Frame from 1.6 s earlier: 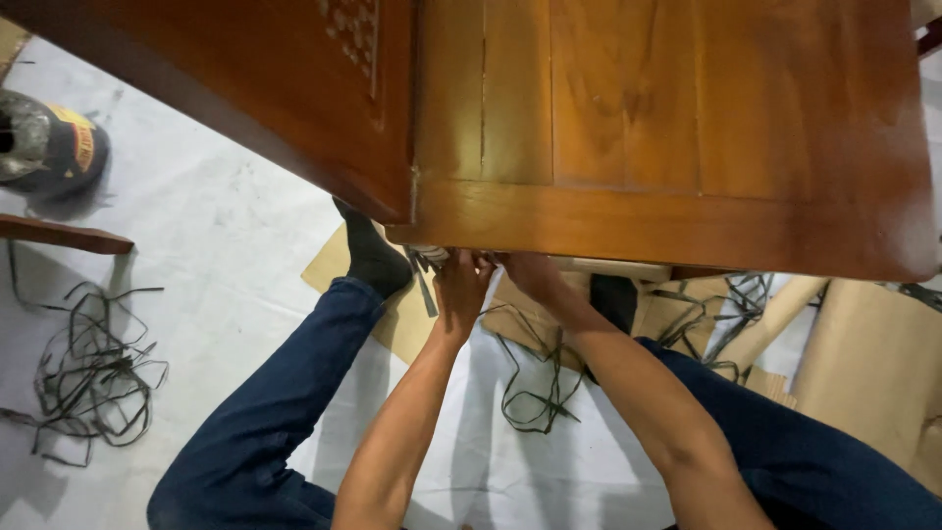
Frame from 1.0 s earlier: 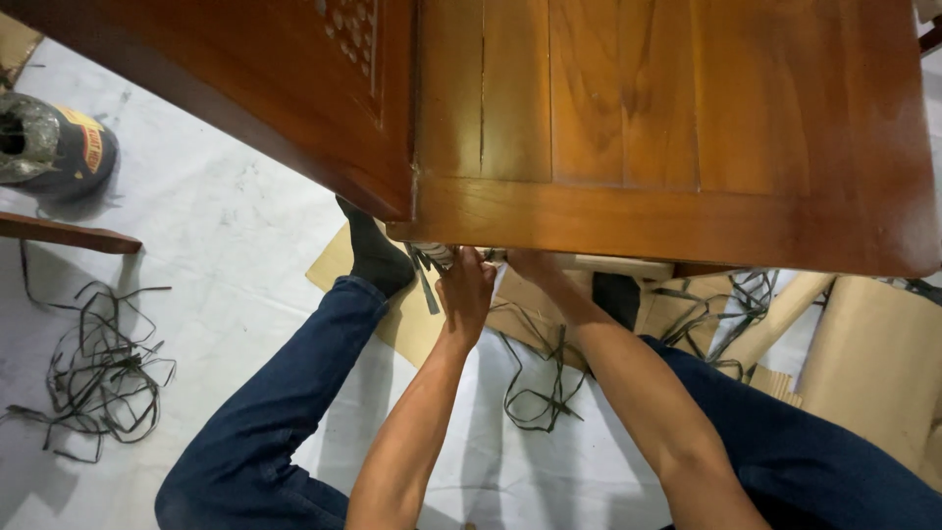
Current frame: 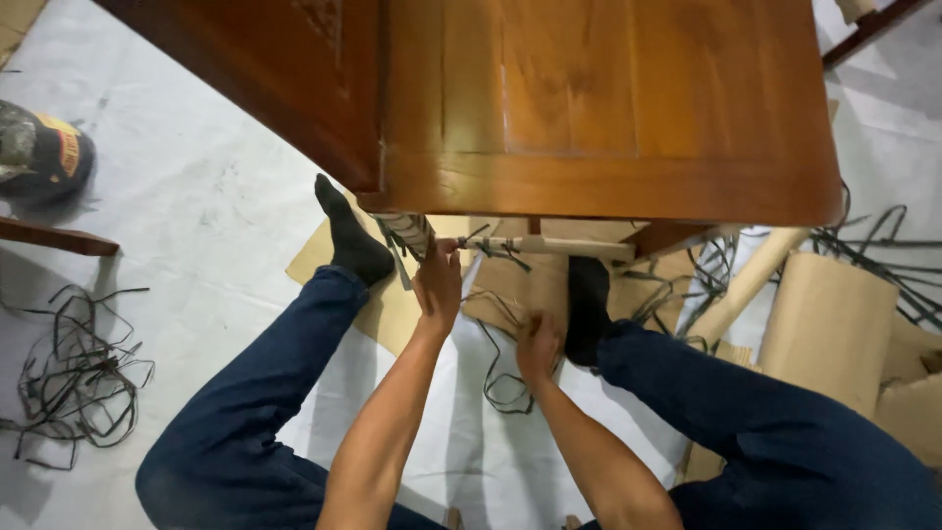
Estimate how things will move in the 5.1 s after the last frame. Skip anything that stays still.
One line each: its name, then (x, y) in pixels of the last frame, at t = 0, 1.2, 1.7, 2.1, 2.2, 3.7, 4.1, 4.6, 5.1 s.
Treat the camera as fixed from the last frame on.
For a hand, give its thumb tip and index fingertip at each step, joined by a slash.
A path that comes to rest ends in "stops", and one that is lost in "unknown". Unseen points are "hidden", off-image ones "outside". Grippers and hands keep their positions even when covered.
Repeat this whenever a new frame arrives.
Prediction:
black plastic tie strip: (503, 308) (523, 340) (516, 377) (533, 385) (545, 360) (571, 292) (574, 288) (575, 283) (572, 269)
left hand: (455, 252)/(454, 249) (490, 392)/(485, 378) (503, 366)/(507, 367) (535, 326)/(552, 338) (557, 304)/(565, 320) (579, 237)/(574, 232) (578, 240)/(569, 234) (575, 238)/(562, 232) (574, 250)/(573, 250)
right hand: (528, 318)/(531, 318) (532, 377)/(539, 368) (520, 373)/(517, 366) (541, 406)/(533, 408) (542, 402)/(539, 410) (566, 269)/(561, 263) (571, 272)/(563, 263) (574, 274)/(568, 262) (564, 278)/(553, 282)

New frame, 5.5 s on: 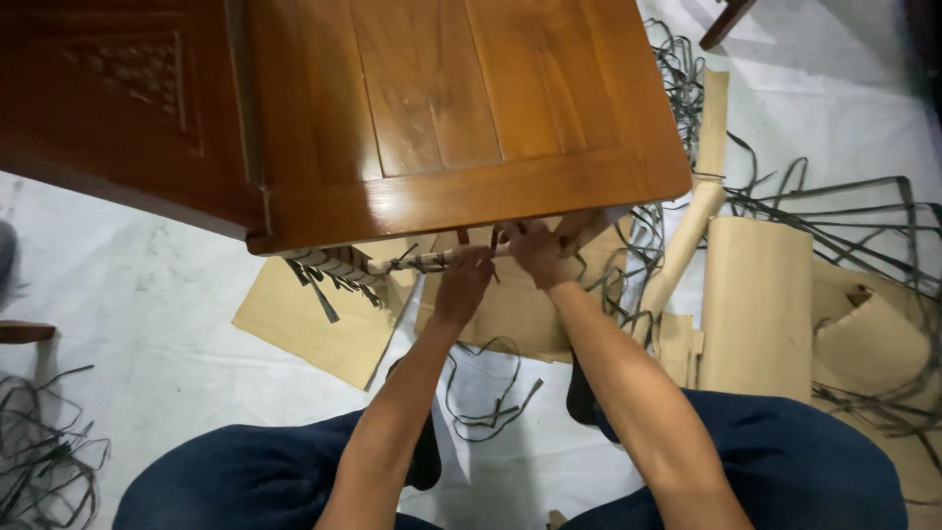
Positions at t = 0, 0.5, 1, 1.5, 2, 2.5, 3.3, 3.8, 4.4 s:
black plastic tie strip: (493, 250) (496, 248) (498, 260) (500, 264) (488, 250) (489, 239) (498, 261) (490, 276) (483, 262)
left hand: (490, 264)/(490, 258) (495, 259)/(488, 248) (498, 260)/(492, 256) (494, 257)/(494, 247) (481, 256)/(479, 260) (494, 250)/(485, 251) (495, 282)/(496, 282) (489, 293)/(484, 293) (478, 261)/(480, 265)
right hand: (506, 226)/(510, 238) (533, 234)/(538, 227) (490, 266)/(500, 250) (495, 271)/(495, 256) (491, 272)/(491, 276) (502, 279)/(496, 281) (507, 265)/(494, 260) (501, 268)/(490, 263) (495, 272)/(495, 274)

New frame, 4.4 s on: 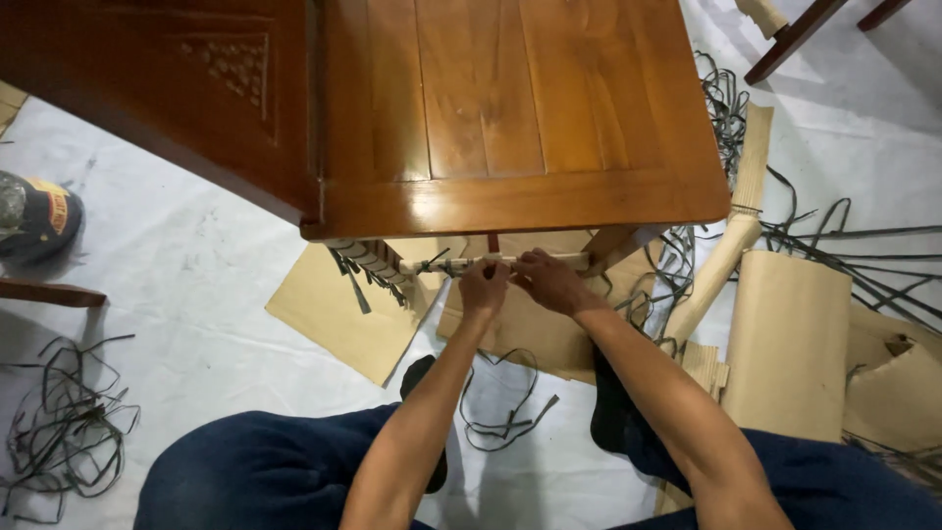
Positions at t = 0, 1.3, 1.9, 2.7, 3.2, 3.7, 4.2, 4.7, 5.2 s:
left hand: (503, 264)/(503, 268) (501, 292)/(503, 298) (502, 299)/(505, 305) (521, 255)/(514, 264) (510, 257)/(509, 260) (494, 260)/(495, 266) (513, 269)/(513, 259) (515, 263)/(508, 262) (511, 264)/(506, 262)
right hand: (519, 276)/(518, 278) (534, 254)/(541, 257) (519, 261)/(527, 266) (522, 266)/(519, 263) (522, 258)/(519, 261) (518, 261)/(519, 263) (516, 273)/(519, 268) (518, 270)/(523, 256) (525, 265)/(525, 262)

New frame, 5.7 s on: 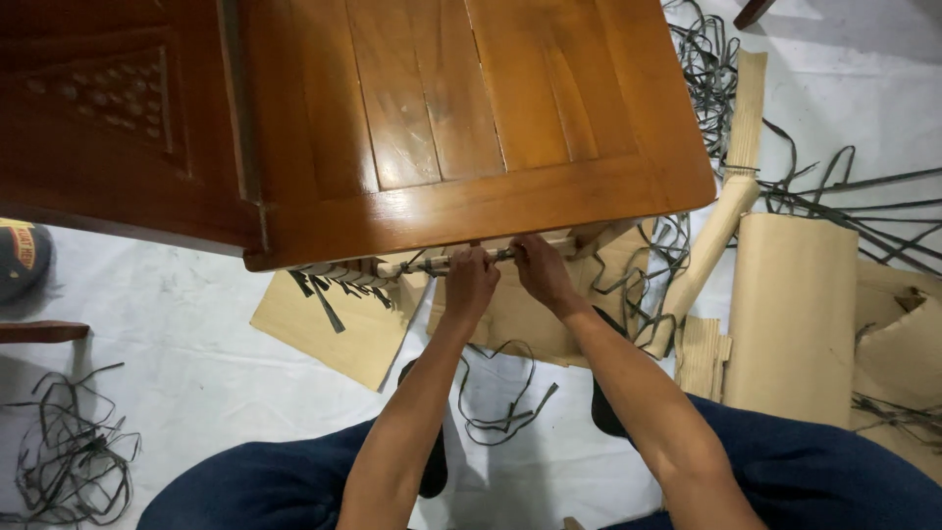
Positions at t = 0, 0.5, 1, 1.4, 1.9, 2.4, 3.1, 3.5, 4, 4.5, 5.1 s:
black plastic tie strip: (520, 343) (520, 343) (520, 343) (515, 363) (491, 405) (501, 390) (571, 343) (571, 323) (546, 270) (547, 286) (528, 279)
left hand: (490, 266)/(487, 264) (475, 283)/(477, 282) (489, 373)/(476, 360) (493, 383)/(473, 373) (489, 350)/(490, 350) outside (421, 400)/(410, 366) (532, 297)/(546, 275) (512, 250)/(512, 248) (526, 253)/(515, 251) (518, 263)/(519, 260)
right hand: (516, 248)/(514, 246) (530, 254)/(531, 241) (553, 317)/(553, 320) (514, 358)/(517, 346) (507, 335)/(507, 324) (519, 326)/(518, 332) (564, 307)/(561, 311) (548, 292)/(545, 295) (520, 263)/(516, 259) (522, 276)/(518, 269) (534, 268)/(526, 272)

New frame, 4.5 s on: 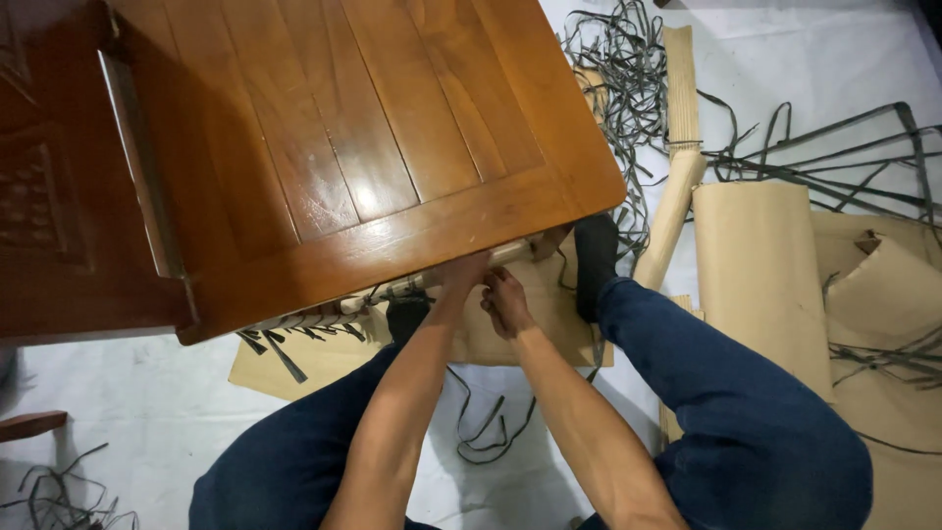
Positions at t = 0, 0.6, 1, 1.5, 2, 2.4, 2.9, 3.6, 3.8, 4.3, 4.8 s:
black plastic tie strip: (489, 284) (468, 282) (457, 251) (465, 232) (461, 237) (479, 266) (475, 265) (473, 297) (465, 311) (454, 309) (465, 287)
left hand: (488, 250)/(478, 250) (480, 262)/(481, 259) (486, 265)/(482, 251) (489, 265)/(480, 259) (484, 257)/(484, 254) (491, 245)/(489, 258) (492, 243)/(490, 254) (475, 251)/(474, 264) (470, 274)/(467, 277) (482, 279)/(477, 280) (489, 282)/(485, 282)
right hand: (487, 274)/(483, 267) (498, 264)/(492, 269) (479, 221)/(487, 228) (489, 211)/(491, 216) (488, 232)/(495, 225) (493, 272)/(494, 263) (488, 264)/(482, 261) (491, 286)/(491, 290) (487, 292)/(487, 296) (485, 296)/(482, 299) (494, 270)/(497, 274)

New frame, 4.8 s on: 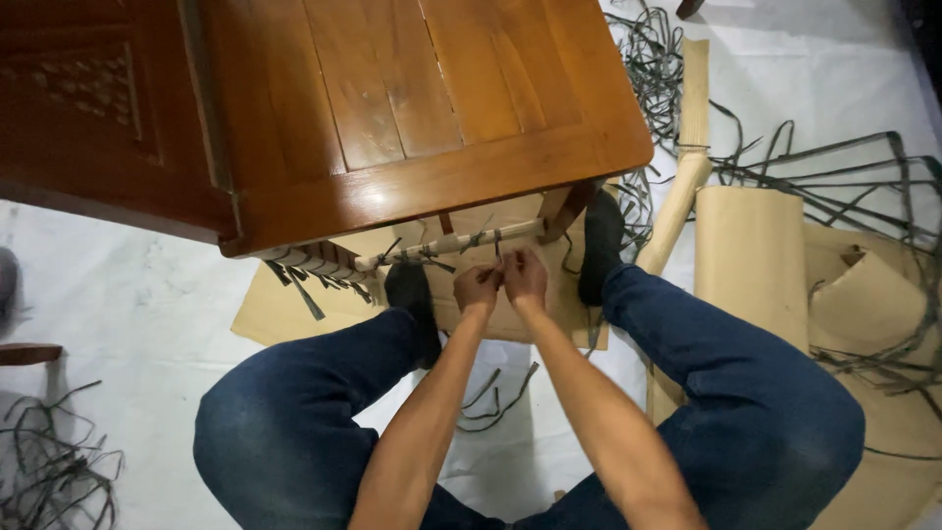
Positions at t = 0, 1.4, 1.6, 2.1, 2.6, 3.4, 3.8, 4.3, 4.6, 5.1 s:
black plastic tie strip: (497, 249) (499, 242) (500, 240) (495, 243) (495, 240) (490, 241) (491, 240) stops
left hand: (502, 268)/(498, 269) (502, 250)/(503, 253) (502, 247)/(503, 248) (488, 243)/(492, 248) (490, 245)/(494, 253) (487, 245)/(480, 244) (484, 244)/(481, 242) (484, 218)/(476, 216) (471, 215)/(462, 218) (478, 228)/(468, 227)
right hand: (509, 256)/(511, 260) (502, 251)/(499, 244) (504, 248)/(499, 240) (505, 248)/(498, 244) (504, 242)/(504, 245) (504, 244)/(501, 242) (498, 248)/(494, 243) stops

